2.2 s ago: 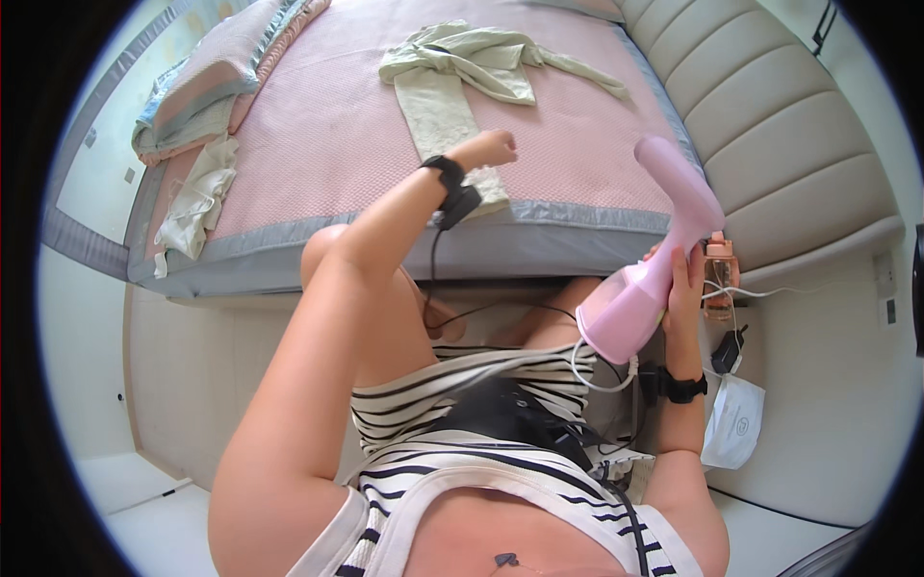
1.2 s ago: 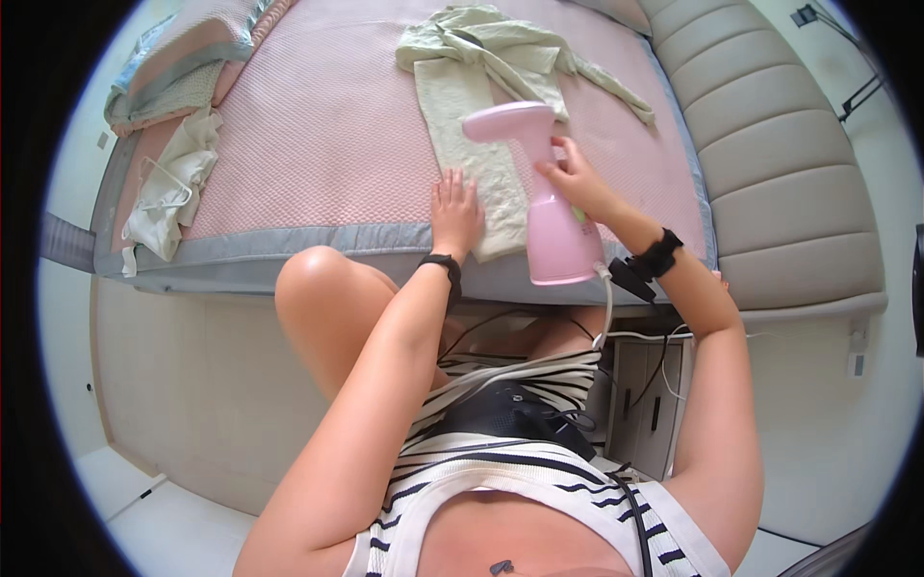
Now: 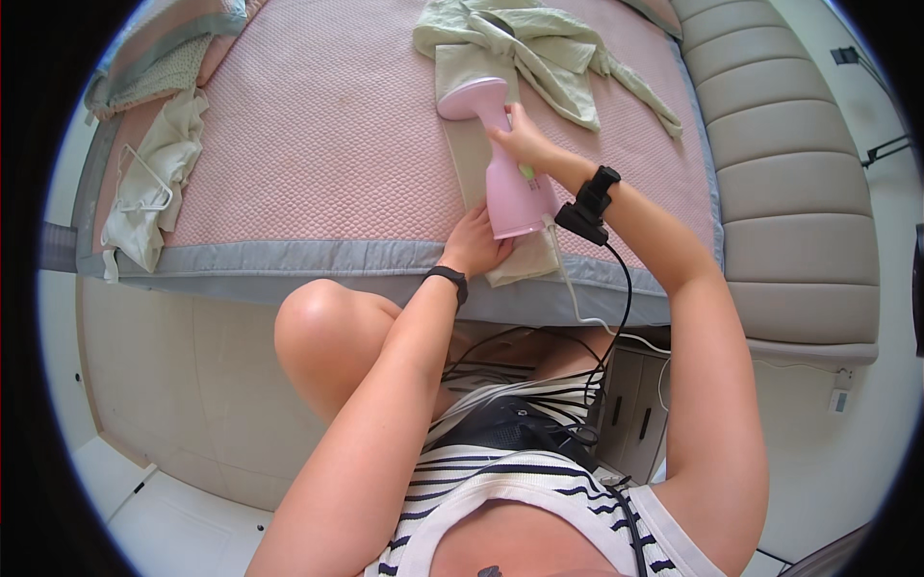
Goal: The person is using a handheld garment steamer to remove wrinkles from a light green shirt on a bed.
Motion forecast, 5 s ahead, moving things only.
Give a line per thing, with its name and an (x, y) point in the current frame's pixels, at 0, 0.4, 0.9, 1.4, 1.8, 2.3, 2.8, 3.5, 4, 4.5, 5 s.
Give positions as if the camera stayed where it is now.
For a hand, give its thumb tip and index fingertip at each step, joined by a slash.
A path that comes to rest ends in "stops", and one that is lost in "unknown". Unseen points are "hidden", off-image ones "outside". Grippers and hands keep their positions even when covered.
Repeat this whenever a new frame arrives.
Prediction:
pink handheld garment steamer: (504, 162) (499, 145) (486, 126) (475, 118) (564, 162) (557, 237) (538, 211) (528, 184) (516, 160) stops
left hand: (514, 237)/(516, 220) (512, 239)/(522, 214) (510, 238)/(522, 211) (508, 237)/(524, 210) (536, 249)/(547, 227) (532, 276)/(539, 255) (535, 280)/(544, 264) (534, 281)/(555, 259) (531, 278)/(555, 252) (537, 277)/(558, 250) (531, 279)/(560, 259)
right hand: (488, 129)/(505, 111) (478, 113)/(498, 97) (467, 95)/(489, 79) (462, 84)/(487, 72) (556, 130)/(568, 106) (540, 209)/(551, 180) (522, 179)/(533, 152) (515, 151)/(526, 136) (501, 126)/(515, 117) stops

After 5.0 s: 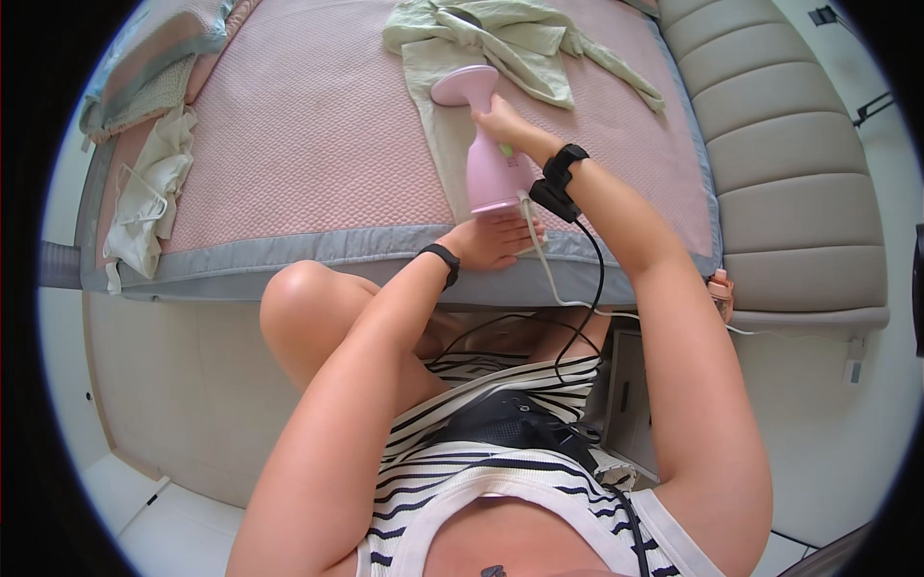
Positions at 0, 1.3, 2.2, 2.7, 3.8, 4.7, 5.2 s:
pink handheld garment steamer: (491, 146) (483, 121) (560, 224) (533, 189) (529, 178) stops
left hand: (515, 259)/(542, 237) (516, 260)/(538, 237) (526, 264)/(545, 243) (525, 268)/(530, 255) (523, 265)/(547, 247) stops
right hand: (472, 113)/(485, 105) (466, 91)/(479, 80) (540, 190)/(554, 167) (512, 152)/(525, 145) (506, 144)/(522, 136) stops

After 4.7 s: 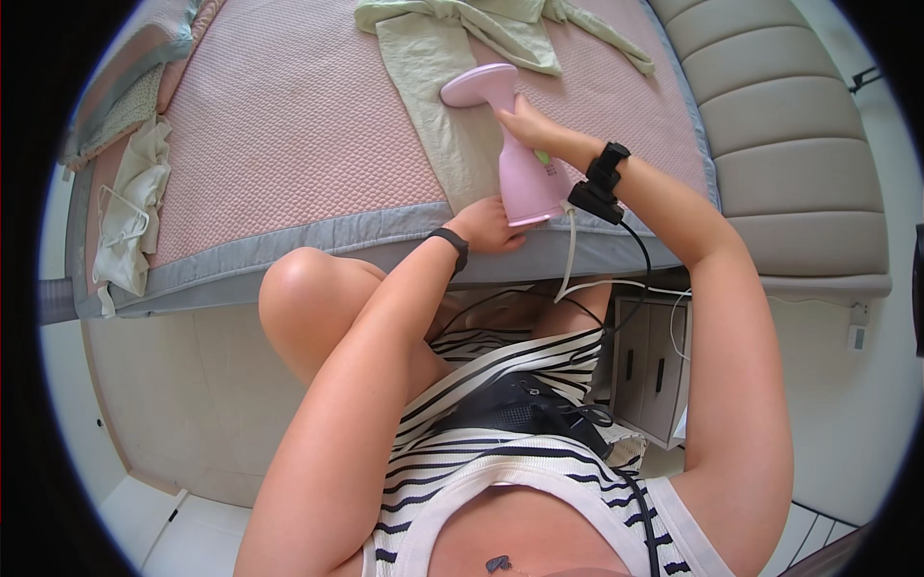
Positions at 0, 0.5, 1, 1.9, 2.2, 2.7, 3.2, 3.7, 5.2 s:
pink handheld garment steamer: (520, 149) (519, 147) (522, 146) (519, 142) (517, 136) (508, 118) (501, 107) (498, 98) (512, 183)
right hand: (496, 111)/(514, 105) (496, 110)/(511, 104) (499, 108)/(509, 105) (492, 105)/(503, 98) (490, 98)/(500, 95) (483, 82)/(495, 77) (479, 72)/(487, 71) (472, 62)/(482, 63) (476, 144)/(492, 135)

